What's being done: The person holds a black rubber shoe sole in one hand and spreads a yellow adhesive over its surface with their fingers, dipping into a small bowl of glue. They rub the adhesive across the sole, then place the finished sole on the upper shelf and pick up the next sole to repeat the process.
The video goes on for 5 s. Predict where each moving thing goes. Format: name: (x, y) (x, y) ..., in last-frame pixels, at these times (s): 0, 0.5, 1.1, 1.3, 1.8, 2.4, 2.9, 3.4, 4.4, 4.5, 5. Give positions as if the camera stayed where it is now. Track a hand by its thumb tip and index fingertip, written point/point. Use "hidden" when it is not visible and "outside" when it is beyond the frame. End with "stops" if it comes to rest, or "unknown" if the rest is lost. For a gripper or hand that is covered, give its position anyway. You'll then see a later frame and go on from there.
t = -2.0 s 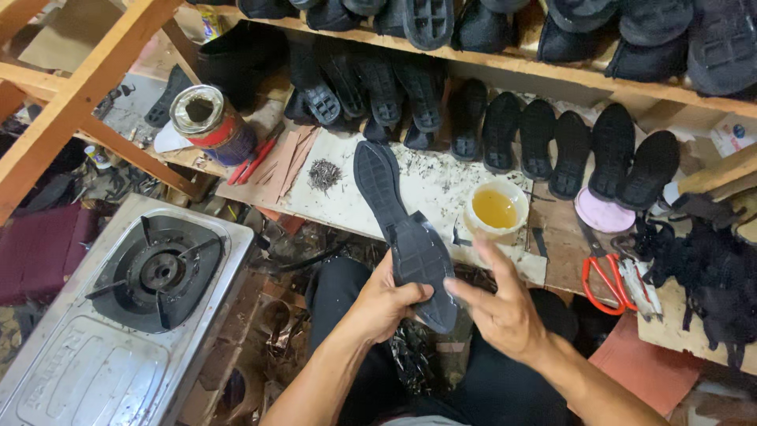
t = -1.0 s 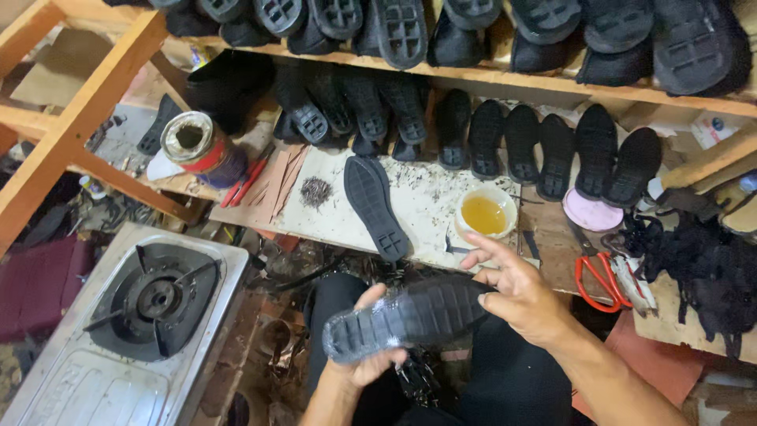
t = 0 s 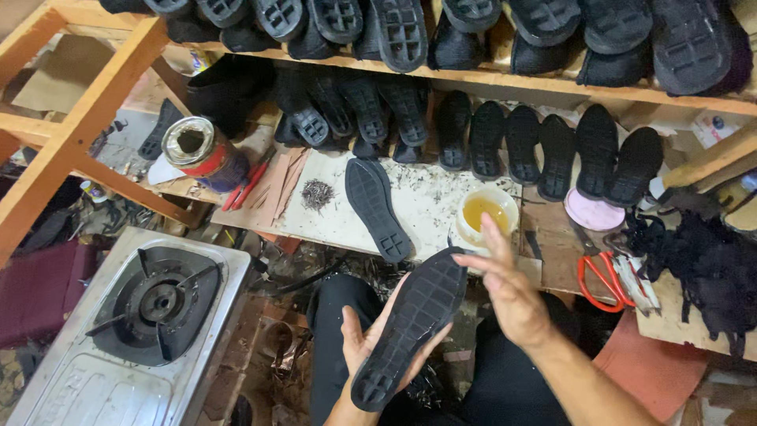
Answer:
black rubber shoe sole: (412, 328) (417, 327) (417, 306) (410, 295) (408, 280) outside outside outside stops
black rubber shoe sole: (376, 209) (376, 209) (376, 209) (376, 209) (376, 209) (376, 209) (376, 209) (376, 209) (364, 302) (370, 301) (412, 330)
left hand: (339, 307)/(414, 276) (344, 300)/(426, 271) (357, 278)/(421, 249) (350, 269)/(407, 236) (353, 285)/(356, 238) (373, 284)/(418, 202) (378, 309)/(391, 285) (370, 308)/(387, 291) (365, 292)/(374, 289) (375, 302)/(381, 295) (406, 309)/(418, 293)
right hand: (490, 284)/(462, 277) (449, 312)/(433, 298) (430, 340)/(422, 313) (420, 369)/(410, 337) (424, 358)/(436, 300) (707, 127)/(751, 82) (753, 76)/outside (480, 242)/(474, 216) (465, 246)/(474, 217) (468, 243)/(477, 207) (474, 301)/(464, 281)

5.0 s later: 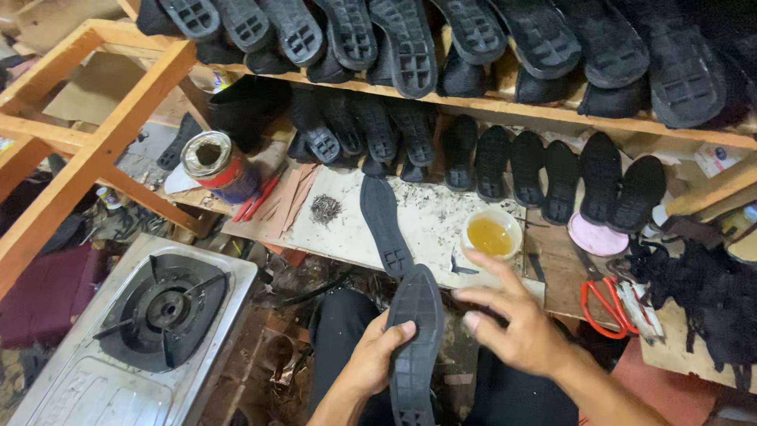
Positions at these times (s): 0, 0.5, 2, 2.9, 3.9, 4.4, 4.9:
black rubber shoe sole: (414, 346) (428, 352) (414, 328) (394, 291) (425, 337) (417, 339) (435, 356)
left hand: (408, 326)/(421, 311) (419, 339)/(435, 321) (410, 351)/(425, 302) (405, 309)/(400, 272) (428, 354)/(433, 316) (414, 344)/(423, 297) (423, 364)/(440, 310)
right hand: (476, 321)/(466, 301) (470, 324)/(445, 309) (462, 349)/(431, 333) (456, 343)/(432, 337) (463, 267)/(472, 233) (475, 311)/(463, 294) (475, 307)/(446, 289)

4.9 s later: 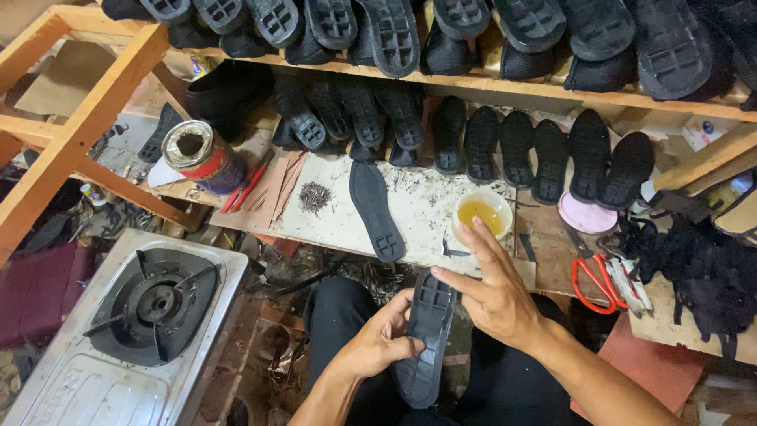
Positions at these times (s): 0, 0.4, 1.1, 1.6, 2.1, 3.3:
black rubber shoe sole: (426, 337) (424, 321) (401, 318) (413, 316) (397, 286) (408, 350)
left hand: (417, 347)/(433, 293) (417, 330)/(425, 280) (403, 321)/(403, 285) (415, 328)/(421, 283) (406, 310)/(402, 263) (347, 309)/(417, 296)
right hand: (467, 288)/(438, 272) (460, 302)/(439, 303) (475, 246)/(483, 226) (458, 321)/(432, 309) (450, 321)/(429, 321) (454, 274)/(448, 245)

